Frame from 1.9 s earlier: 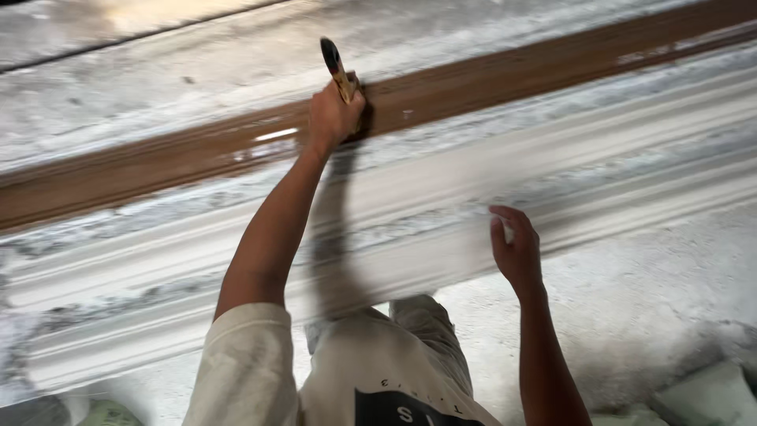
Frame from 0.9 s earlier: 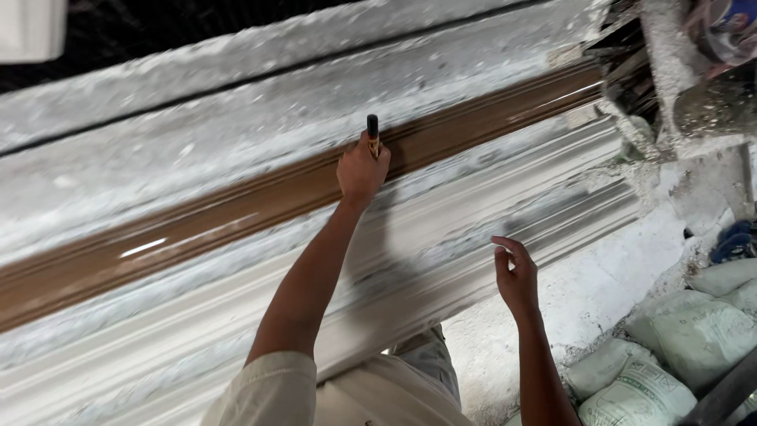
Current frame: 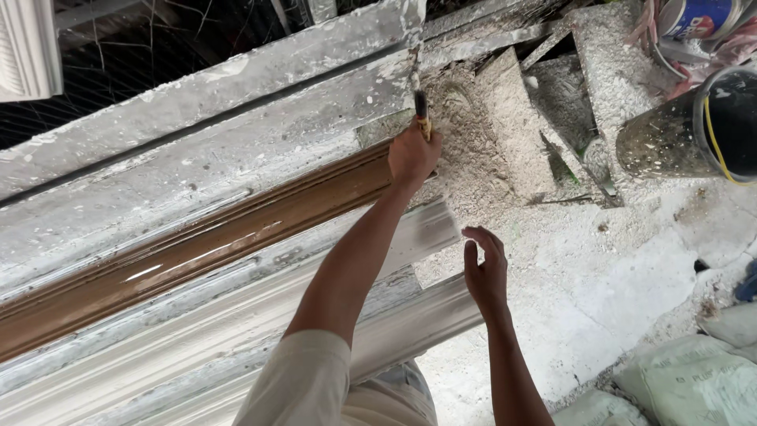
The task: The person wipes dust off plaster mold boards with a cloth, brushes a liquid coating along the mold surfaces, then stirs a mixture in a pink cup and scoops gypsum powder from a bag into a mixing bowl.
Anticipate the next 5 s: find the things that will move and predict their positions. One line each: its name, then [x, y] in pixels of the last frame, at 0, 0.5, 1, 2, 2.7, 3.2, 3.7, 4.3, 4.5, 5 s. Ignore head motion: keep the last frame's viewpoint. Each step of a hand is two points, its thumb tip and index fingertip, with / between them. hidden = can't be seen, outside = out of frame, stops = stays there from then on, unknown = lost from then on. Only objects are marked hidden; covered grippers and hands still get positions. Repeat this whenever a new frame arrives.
paintbrush with black-tipped wooden handle: [423, 121] [374, 124] [157, 205] outside outside outside outside outside outside [109, 245]
left hand: [437, 128]/[423, 116] [385, 141]/[380, 123] [173, 216]/[165, 208] outside outside outside outside outside outside [115, 249]/[99, 237]
right hand: [472, 243]/[467, 232] [476, 241]/[471, 230] [335, 267]/[329, 257] outside outside outside outside outside outside [278, 350]/[277, 332]

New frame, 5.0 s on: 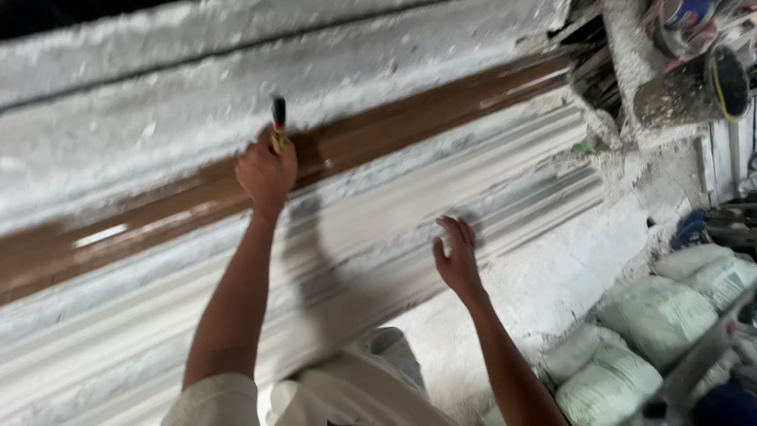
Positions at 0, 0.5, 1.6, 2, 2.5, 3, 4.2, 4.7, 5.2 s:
paintbrush with black-tipped wooden handle: [278, 134] [425, 90] [471, 93] [257, 162] outside outside outside outside outside
left hand: [284, 138]/[269, 124] [423, 93]/[411, 77] [476, 101]/[469, 76] [276, 165]/[257, 151] [20, 245]/[2, 241] outside outside outside outside
right hand: [437, 239]/[439, 221] [551, 151]/[550, 139] [541, 151]/[532, 142] [404, 182]/[397, 174] [161, 263]/[149, 258] outside outside outside outside

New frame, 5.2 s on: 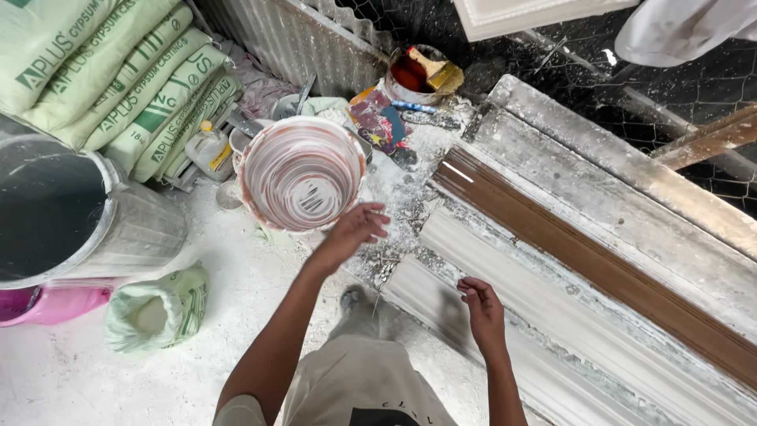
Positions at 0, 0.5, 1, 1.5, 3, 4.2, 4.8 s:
plaster-streaked orange bucket: [302, 175] [319, 182] [340, 224] [412, 404] outside outside outside
left hand: [376, 228]/[381, 212] [254, 175]/[250, 164] [284, 184]/[282, 193] [404, 336]/[386, 335] outside outside outside
right hand: [470, 290]/[466, 281] [402, 227]/[401, 216] [409, 251]/[404, 254] outside outside outside outside

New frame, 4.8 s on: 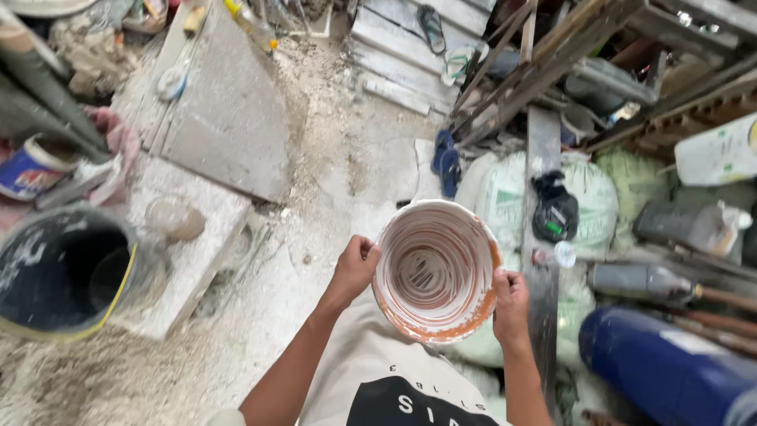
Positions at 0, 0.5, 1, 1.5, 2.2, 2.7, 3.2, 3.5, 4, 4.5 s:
plaster-streaked orange bucket: [436, 271] [463, 92] outside outside outside outside [342, 83] [316, 140] [312, 122] [312, 122]
left hand: [378, 246]/[374, 248] [413, 65]/[407, 66] outside outside outside outside [367, 96]/[369, 102] [338, 133]/[340, 138] [277, 89]/[279, 104] unknown
right hand: [503, 274]/[499, 277] [516, 91]/[515, 96] outside outside outside outside [323, 33]/[318, 44] [311, 57]/[309, 66] [306, 32]/[301, 43] [292, 11]/[283, 10]

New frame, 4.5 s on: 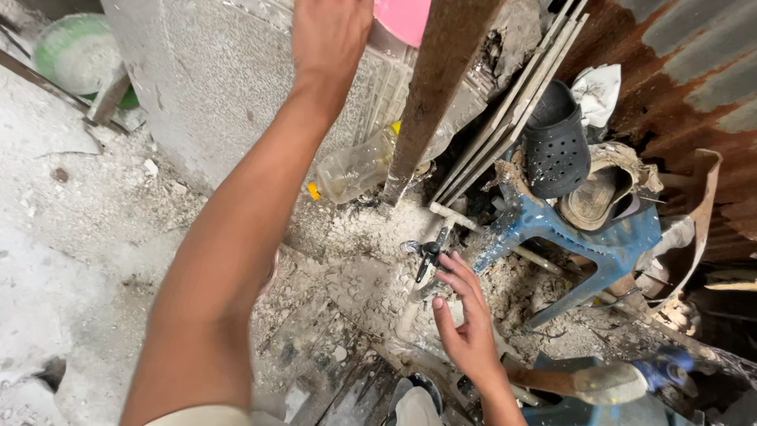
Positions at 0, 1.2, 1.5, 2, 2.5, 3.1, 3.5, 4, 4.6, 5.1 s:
pink plastic water dipper: hidden [399, 255] [397, 251] [392, 248] [395, 247] [395, 245] [395, 241] [388, 241] [387, 239] [380, 246]
right hand: [436, 298]/[436, 274] [434, 241]/[423, 220] [437, 243]/[419, 228] [438, 243]/[421, 229] [441, 242]/[424, 227] [442, 242]/[424, 226] [444, 242]/[425, 226] [447, 245]/[426, 226] stops

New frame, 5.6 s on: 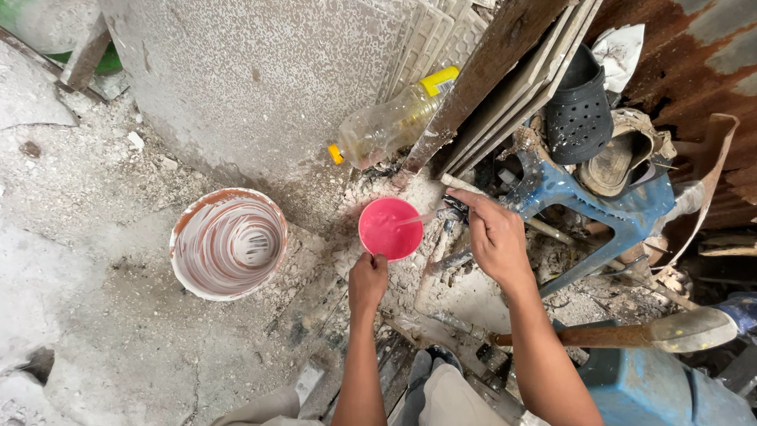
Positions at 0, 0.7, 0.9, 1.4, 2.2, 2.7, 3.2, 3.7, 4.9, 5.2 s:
pink plastic water dipper: [390, 228] [378, 207] [377, 208] [380, 205] [386, 209] [399, 212] [402, 213] [416, 216] [409, 211] [406, 211]
left hand: [380, 254]/[378, 265] [371, 238]/[374, 248] [371, 238]/[373, 249] [373, 237]/[375, 249] [376, 238]/[376, 252] [385, 240]/[383, 255] [386, 241]/[385, 256] [398, 242]/[393, 262] [389, 240]/[388, 256] [388, 238]/[387, 255]

